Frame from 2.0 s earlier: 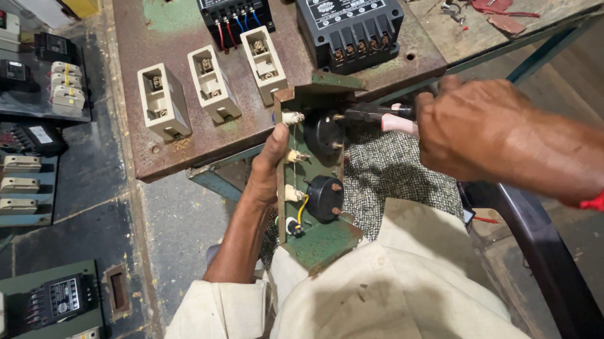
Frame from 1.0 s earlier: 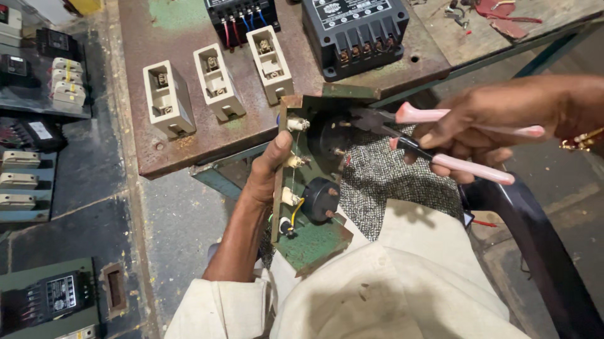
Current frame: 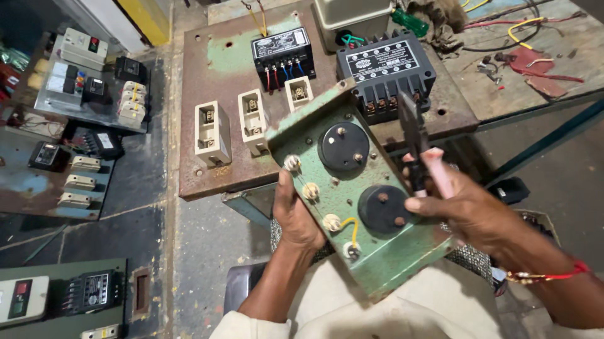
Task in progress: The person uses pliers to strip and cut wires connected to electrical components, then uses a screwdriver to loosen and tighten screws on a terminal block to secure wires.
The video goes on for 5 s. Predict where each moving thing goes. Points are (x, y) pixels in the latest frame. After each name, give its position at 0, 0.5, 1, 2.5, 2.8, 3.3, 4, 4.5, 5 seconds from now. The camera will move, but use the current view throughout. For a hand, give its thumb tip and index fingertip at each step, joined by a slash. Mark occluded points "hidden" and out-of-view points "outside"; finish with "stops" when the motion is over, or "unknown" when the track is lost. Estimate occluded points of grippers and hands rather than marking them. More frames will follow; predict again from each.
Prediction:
pink-handled pliers: (423, 160) (458, 154) hidden (355, 244) (365, 232) (384, 240) (407, 200) (394, 193) (385, 198)
green metal meter housing: (357, 190) (416, 220) (400, 214) (376, 194) (375, 195) (383, 203) (389, 239) (392, 245) (390, 246)
left hand: (279, 174)/(320, 147) (301, 181)/(343, 163) (337, 215)/(340, 171) (321, 224)/(316, 160) (327, 220)/(315, 158) (336, 216)/(324, 163) (334, 186)/(358, 183) (344, 188)/(367, 190) (352, 188)/(364, 189)
right hand: (410, 208)/(403, 167) (461, 201)/(452, 161) (492, 148)/(482, 153) (375, 233)/(332, 255) (379, 239)/(355, 247) (400, 262)/(372, 244) (444, 220)/(449, 187) (439, 201)/(437, 166) (437, 202)/(427, 169)

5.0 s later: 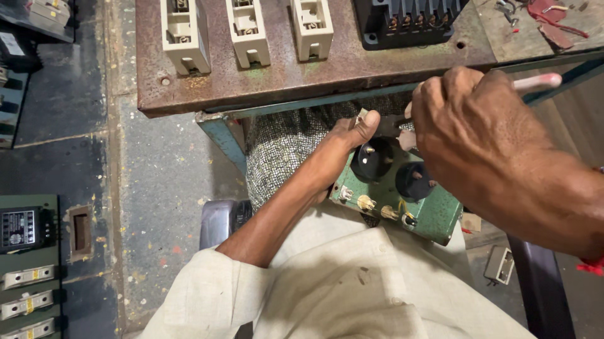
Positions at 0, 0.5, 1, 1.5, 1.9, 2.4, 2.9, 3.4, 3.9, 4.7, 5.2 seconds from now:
pink-handled pliers: (408, 130) (406, 133) (401, 137) (401, 124) (404, 128) (399, 125) (420, 125) (415, 126) (401, 126) (402, 125) (390, 131)
green metal meter housing: (396, 184) (394, 179) (394, 176) (391, 176) (392, 180) (388, 175) (386, 175) (386, 173) (384, 169) (379, 163) (375, 162)
left hand: (373, 114)/(371, 124) (366, 109)/(360, 117) (370, 108)/(363, 117) (362, 102)/(352, 115) (372, 112)/(359, 118) (363, 104)/(352, 111) (369, 111)/(356, 114) (360, 103)/(351, 114) (360, 101)/(358, 112) (371, 104)/(345, 102) (362, 101)/(343, 106)
right hand: (469, 136)/(467, 99) (439, 149)/(475, 135) (446, 157)/(475, 143) (439, 143)/(450, 114) (441, 140)/(478, 148) (438, 143)/(452, 109) (443, 143)/(469, 148) (442, 141)/(478, 150) (436, 140)/(454, 127) (421, 145)/(447, 146) (418, 148)/(429, 125)

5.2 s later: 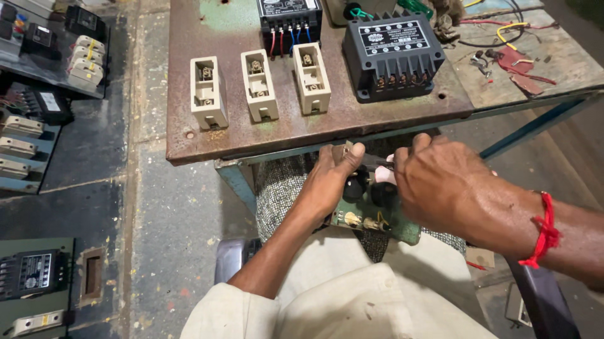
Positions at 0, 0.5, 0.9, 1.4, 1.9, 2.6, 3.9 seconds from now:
pink-handled pliers: (385, 169) (412, 166) (437, 171) (498, 157) (454, 66) (478, 81) hidden
green metal meter housing: (374, 198) (375, 199) (378, 193) (410, 171) (377, 82) outside (452, 15)
left hand: (359, 145)/(343, 148) (373, 157)/(339, 141) (359, 147)/(337, 136) (343, 141)/(341, 127) (290, 84)/(298, 82) outside (371, 28)/(358, 23)
right hand: (411, 185)/(419, 165) (411, 184)/(425, 186) (446, 189)/(438, 176) (498, 174)/(486, 162) (463, 52)/(446, 67) (475, 57)/(482, 55) (469, 32)/(462, 39)

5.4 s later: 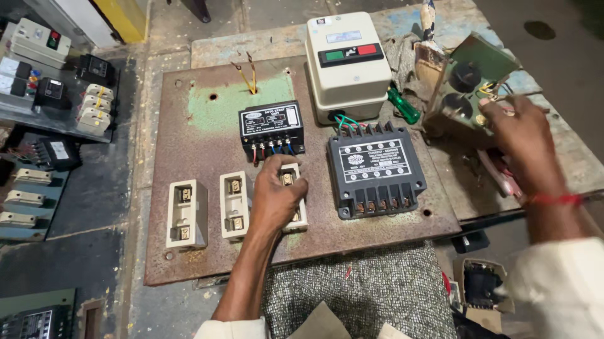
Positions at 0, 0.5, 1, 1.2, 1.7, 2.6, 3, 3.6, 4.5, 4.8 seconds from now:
green metal meter housing: (469, 94) (459, 90) (459, 90) (459, 90) (459, 90) (459, 90) (452, 70) (454, 74) stops
green-handled screwdriver: (400, 103) (400, 103) (400, 103) (400, 103) (400, 103) (400, 103) (400, 103) (392, 99) (516, 136) (509, 133)
left hand: (303, 178)/(299, 162) (306, 183)/(298, 170) (308, 186)/(304, 171) (310, 183)/(305, 168) (307, 185)/(303, 169) (367, 208)/(340, 127) (362, 206)/(336, 131) (371, 201)/(332, 133) (375, 200)/(365, 152) (384, 202)/(377, 162)
right hand: (487, 104)/(506, 98) (377, 183)/(412, 138) (427, 175)/(417, 145) (426, 180)/(416, 150) (414, 177)/(410, 156) (440, 133)/(459, 109) (460, 125)/(470, 113) (400, 112)/(405, 105) outside/(578, 107) outside/(560, 108)

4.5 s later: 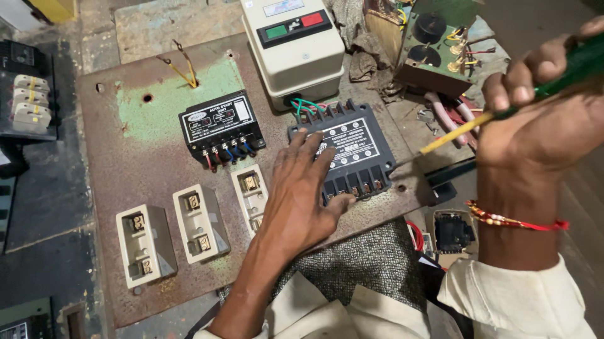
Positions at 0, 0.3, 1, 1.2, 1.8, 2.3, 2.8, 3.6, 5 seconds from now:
green-handled screwdriver: (500, 111) (492, 114) (443, 123) (438, 112) (464, 115) (448, 119) (440, 119) (434, 108) (437, 120)
left hand: (349, 201)/(331, 147) (360, 201)/(347, 156) (404, 155)/(412, 151) (397, 166)/(409, 145) (356, 188)/(354, 145) (320, 182)/(319, 149) (323, 181)/(320, 151) (395, 148)/(400, 146) (392, 154)/(402, 154)
right hand: outside/(569, 68) outside/(550, 74) (521, 63)/(482, 85) (494, 55)/(453, 100) (547, 44)/(477, 100) (562, 55)/(483, 113) (547, 26)/(465, 111) (525, 25)/(462, 99) (528, 34)/(466, 101)

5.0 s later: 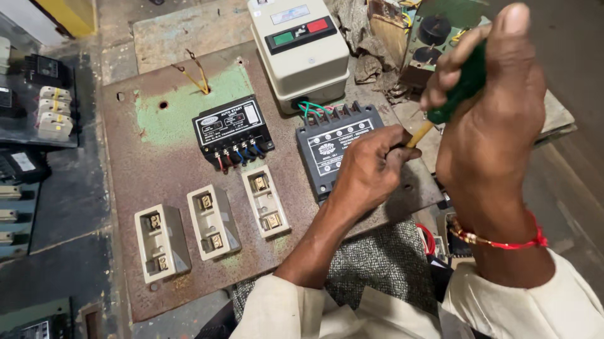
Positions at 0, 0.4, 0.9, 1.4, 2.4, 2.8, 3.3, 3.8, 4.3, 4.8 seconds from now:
green-handled screwdriver: (440, 113) (439, 105) (478, 111) (478, 116) (446, 117) (444, 112) (459, 104) (444, 112) (455, 120) (460, 111)
left hand: (399, 150)/(408, 151) (394, 153)/(409, 151) (371, 165)/(377, 141) (367, 175)/(378, 146) (394, 159)/(405, 143) (396, 160)/(424, 136) (407, 152)/(422, 143) (405, 150)/(416, 151) (412, 156)/(421, 147) (406, 155)/(433, 136)
right hand: (523, 30)/(468, 95) (514, 29)/(458, 94) (578, 72)/(517, 88) (598, 75)/(533, 84) (529, 57)/(474, 90) (496, 40)/(459, 111) (526, 28)/(463, 109) (525, 38)/(456, 110) (530, 19)/(470, 102) (532, 18)/(462, 99)

